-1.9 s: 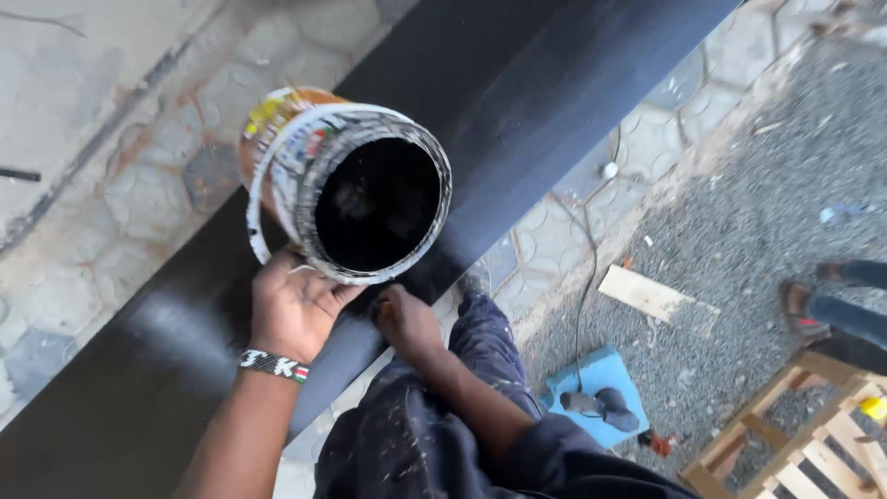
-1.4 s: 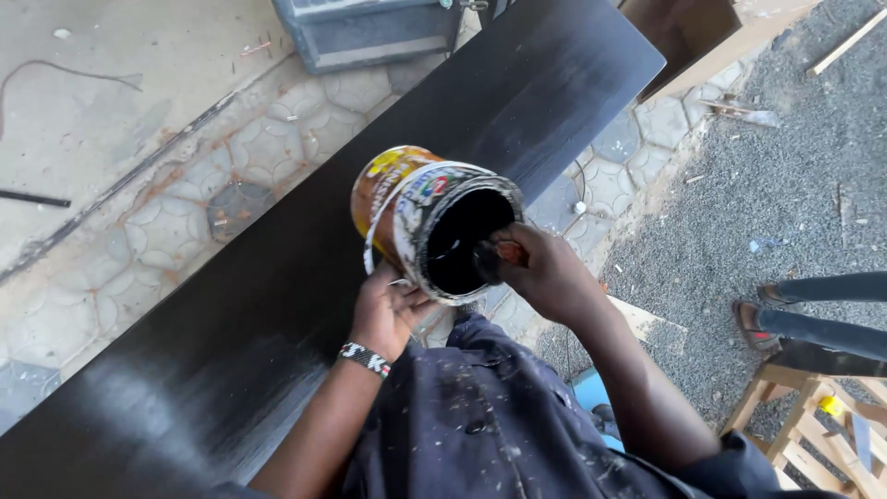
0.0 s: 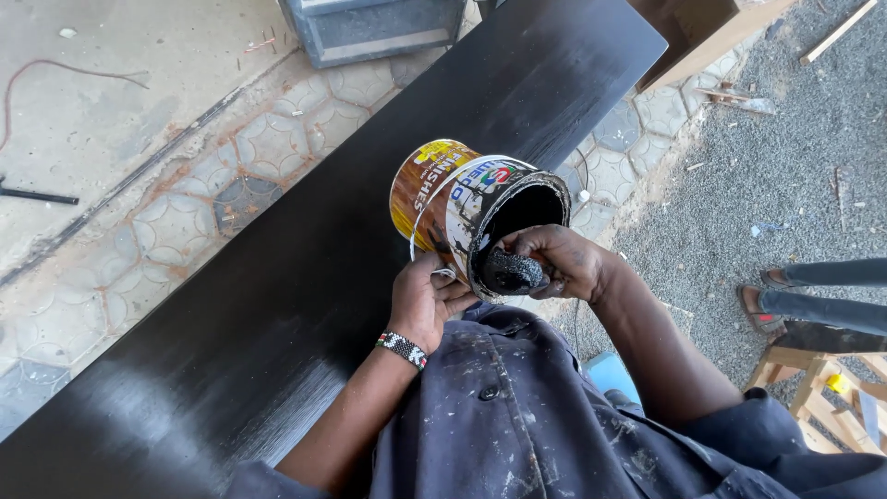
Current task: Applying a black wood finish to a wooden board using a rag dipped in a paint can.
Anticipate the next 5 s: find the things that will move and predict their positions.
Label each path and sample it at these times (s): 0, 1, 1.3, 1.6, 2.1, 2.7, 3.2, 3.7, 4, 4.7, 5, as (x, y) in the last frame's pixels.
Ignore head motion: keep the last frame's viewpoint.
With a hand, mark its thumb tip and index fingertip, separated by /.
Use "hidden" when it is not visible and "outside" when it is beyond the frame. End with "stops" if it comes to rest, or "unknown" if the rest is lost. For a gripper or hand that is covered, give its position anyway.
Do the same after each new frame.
open wood finish paint can: (475, 216) (480, 170) (477, 153) (435, 139) (422, 141) (428, 123) (433, 109) (447, 107) (434, 108) (419, 110) (399, 119)
black-soaked rag: (514, 272) (508, 201) (548, 184) (559, 150) (515, 160) (587, 115) (506, 196) (448, 252) (544, 149) (480, 194) (566, 108)
left hand: (446, 257)/(442, 263) (460, 206)/(458, 220) (454, 189)/(457, 203) (416, 179)/(421, 179) (404, 179)/(406, 177) (408, 145)/(407, 140) (411, 128)/(412, 124) (412, 128)/(416, 125) (407, 123)/(408, 116) (396, 127)/(397, 124) (386, 146)/(381, 142)
right hand: (512, 255)/(494, 245) (526, 207)/(519, 184) (559, 174)/(534, 160) (568, 151)/(560, 143) (518, 167)/(519, 161) (594, 114)/(589, 110) (514, 198)/(519, 203) (459, 250)/(460, 254) (544, 150)/(543, 151) (483, 189)/(484, 193) (575, 107)/(570, 106)

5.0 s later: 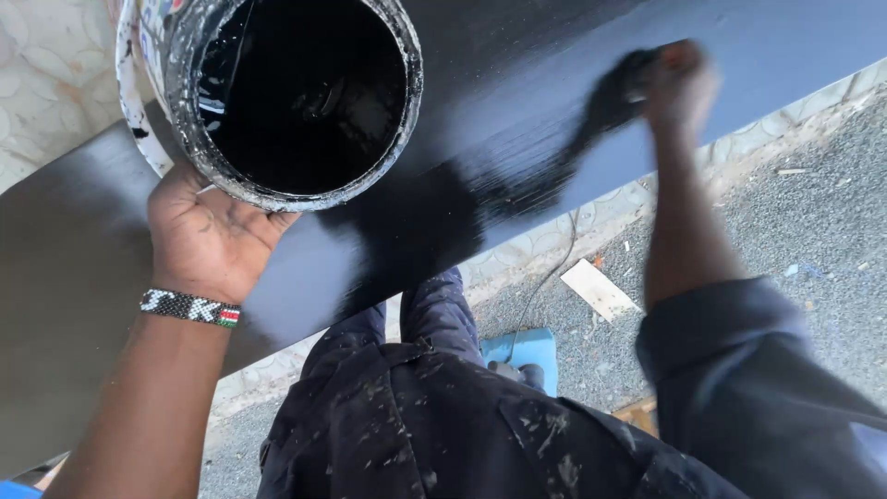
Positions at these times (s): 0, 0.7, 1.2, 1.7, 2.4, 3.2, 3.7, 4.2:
open wood finish paint can: (277, 90) (257, 195) (326, 338) (307, 359) (307, 337) (271, 180) (262, 90) (265, 59)
black-soaked rag: (649, 69) (460, 298) (424, 324) (388, 350) (382, 395) (546, 175) (471, 129) (534, 114)
left hand: (220, 163)/(235, 128) (191, 260)/(207, 246) (246, 385)/(264, 367) (233, 405)/(247, 381) (246, 385)/(258, 362) (229, 255)/(238, 230) (219, 182)/(225, 147) (196, 148)/(212, 118)
right hand: (663, 74)/(656, 71) (438, 305)/(458, 277) (292, 332)/(318, 293) (400, 330)/(411, 330) (384, 381)/(363, 354) (559, 183)/(556, 176) (477, 133)/(480, 121) (531, 118)/(530, 114)

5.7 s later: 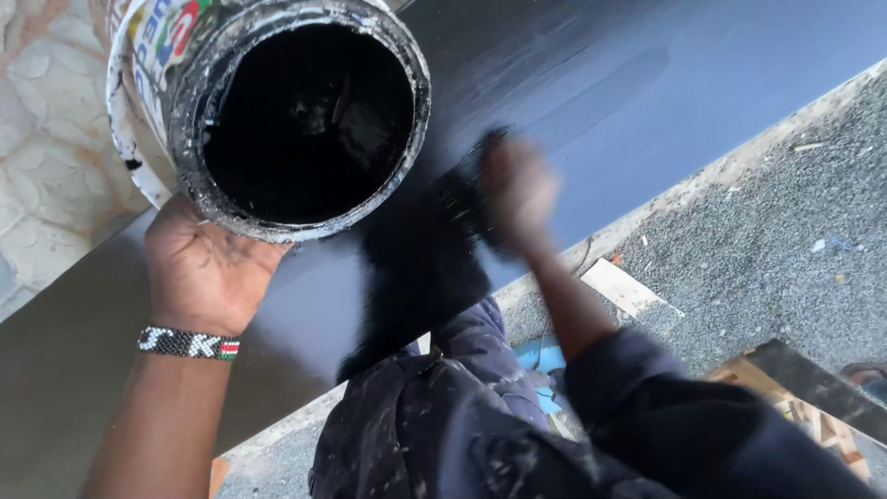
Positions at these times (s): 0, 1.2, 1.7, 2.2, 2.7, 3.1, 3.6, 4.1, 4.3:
open wood finish paint can: (277, 111) (218, 120) (216, 263) (311, 367) (324, 430) (327, 380) (328, 370) (354, 311) (363, 266)
black-soaked rag: (493, 155) (391, 186) (436, 296) (352, 365) (381, 378) (402, 387) (398, 437) (411, 365) (447, 349)
left hand: (217, 192)/(236, 140) (153, 227)/(182, 186) (177, 336)/(187, 318) (247, 404)/(261, 414) (252, 469)/(267, 444) (275, 427)/(285, 406) (284, 417)/(294, 392) (305, 376)/(318, 337) (313, 331)/(328, 305)
right hand: (498, 156)/(495, 160) (398, 187)/(400, 191) (429, 305)/(437, 276) (349, 385)/(347, 333) (358, 338)/(377, 335) (420, 388)/(411, 364) (399, 426)/(376, 402) (420, 347)/(417, 343) (446, 326)/(424, 316)

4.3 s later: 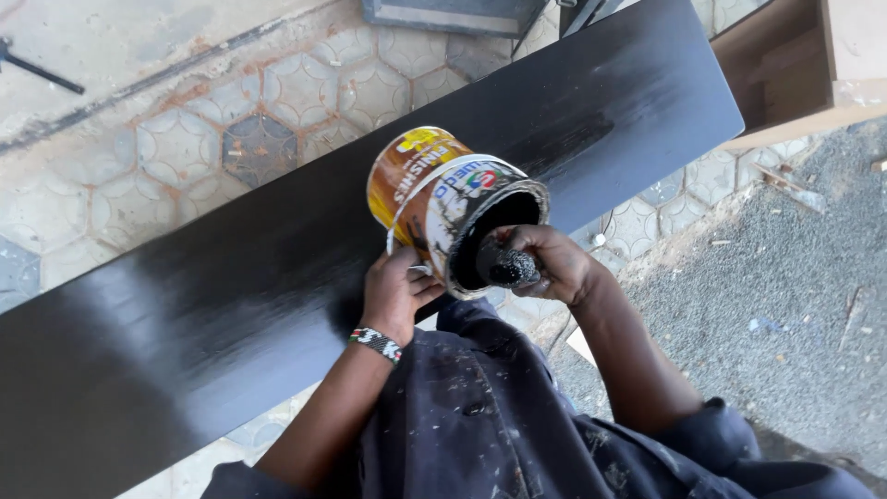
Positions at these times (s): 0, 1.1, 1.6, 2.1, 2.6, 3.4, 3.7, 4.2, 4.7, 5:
open wood finish paint can: (456, 208) (395, 89) (394, 95) (390, 89) (402, 90) (395, 101) (412, 105) (409, 82) (404, 82) (417, 90)
black-soaked rag: (509, 266) (416, 222) (529, 176) (623, 122) (368, 256) (408, 222) (615, 111) (399, 210) (503, 141) (426, 207)
left hand: (420, 248)/(420, 246) (361, 125)/(365, 114) (358, 124)/(361, 119) (359, 114)/(364, 106) (357, 115)/(372, 114) (363, 133)/(369, 123) (385, 137)/(392, 119) (376, 107)/(391, 98) (379, 112)/(387, 102) (388, 121)/(399, 109)
right hand: (510, 246)/(493, 243) (426, 216)/(429, 212) (526, 175)/(524, 174) (617, 128)/(614, 120) (378, 256)/(375, 251) (413, 214)/(418, 217) (612, 118)/(610, 113) (408, 208)/(411, 211) (503, 144)/(501, 151) (428, 205)/(428, 205)

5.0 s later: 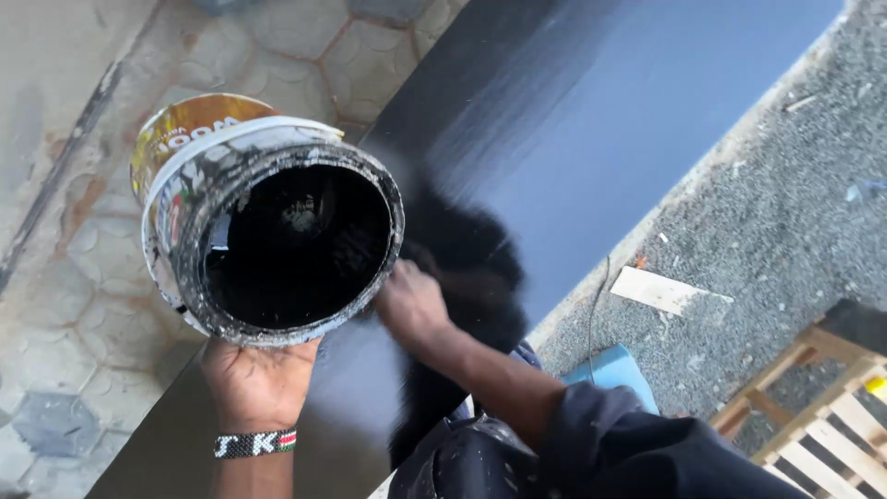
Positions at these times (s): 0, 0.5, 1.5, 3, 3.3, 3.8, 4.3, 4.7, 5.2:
open wood finish paint can: (272, 225) (348, 215) (202, 414) outside (315, 466) (300, 344) (216, 229) (189, 200) (189, 218)
black-soaked rag: (380, 294) outside (419, 362) outside (413, 494) (488, 320) (412, 148) (350, 269) (423, 193)
left hand: (245, 315)/(261, 265) (319, 290)/(324, 246) (192, 488)/(203, 460) outside outside/(306, 498) (286, 418)/(287, 398) (213, 313)/(217, 288) (175, 282)/(177, 255) (171, 295)/(174, 269)
right hand: (381, 290)/(382, 289) outside (414, 376)/(415, 346) outside/(369, 483) (403, 482)/(376, 464) (490, 302)/(457, 288) (421, 147)/(421, 136) (357, 260)/(354, 250) (429, 198)/(431, 200)

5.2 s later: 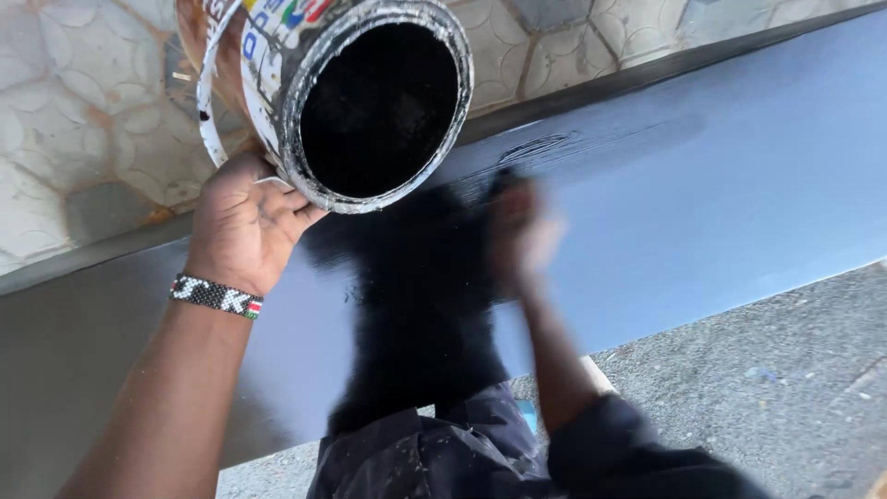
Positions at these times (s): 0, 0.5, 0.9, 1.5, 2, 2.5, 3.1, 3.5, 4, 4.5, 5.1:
open wood finish paint can: (344, 91) (338, 88) (340, 74) (309, 79) (300, 100) (282, 113) (107, 288) (346, 383) outside outside outside
black-soaked rag: (507, 191) (709, 125) (339, 228) (438, 186) (593, 127) (541, 123) (362, 311) outside outside outside outside
left hand: (280, 158)/(291, 131) (272, 164)/(282, 126) (271, 144)/(294, 107) (229, 149)/(261, 130) (217, 169)/(255, 143) (215, 204)/(228, 170) (52, 368)/(81, 342) (283, 414)/(303, 408) outside outside outside
right hand: (510, 199)/(509, 202) (697, 133)/(699, 118) (358, 224)/(361, 216) (439, 187)/(441, 192) (596, 125)/(596, 129) (539, 126)/(539, 111) (343, 321)/(358, 295) outside/(511, 487) outside/(526, 491) (549, 456)/(557, 433) outside

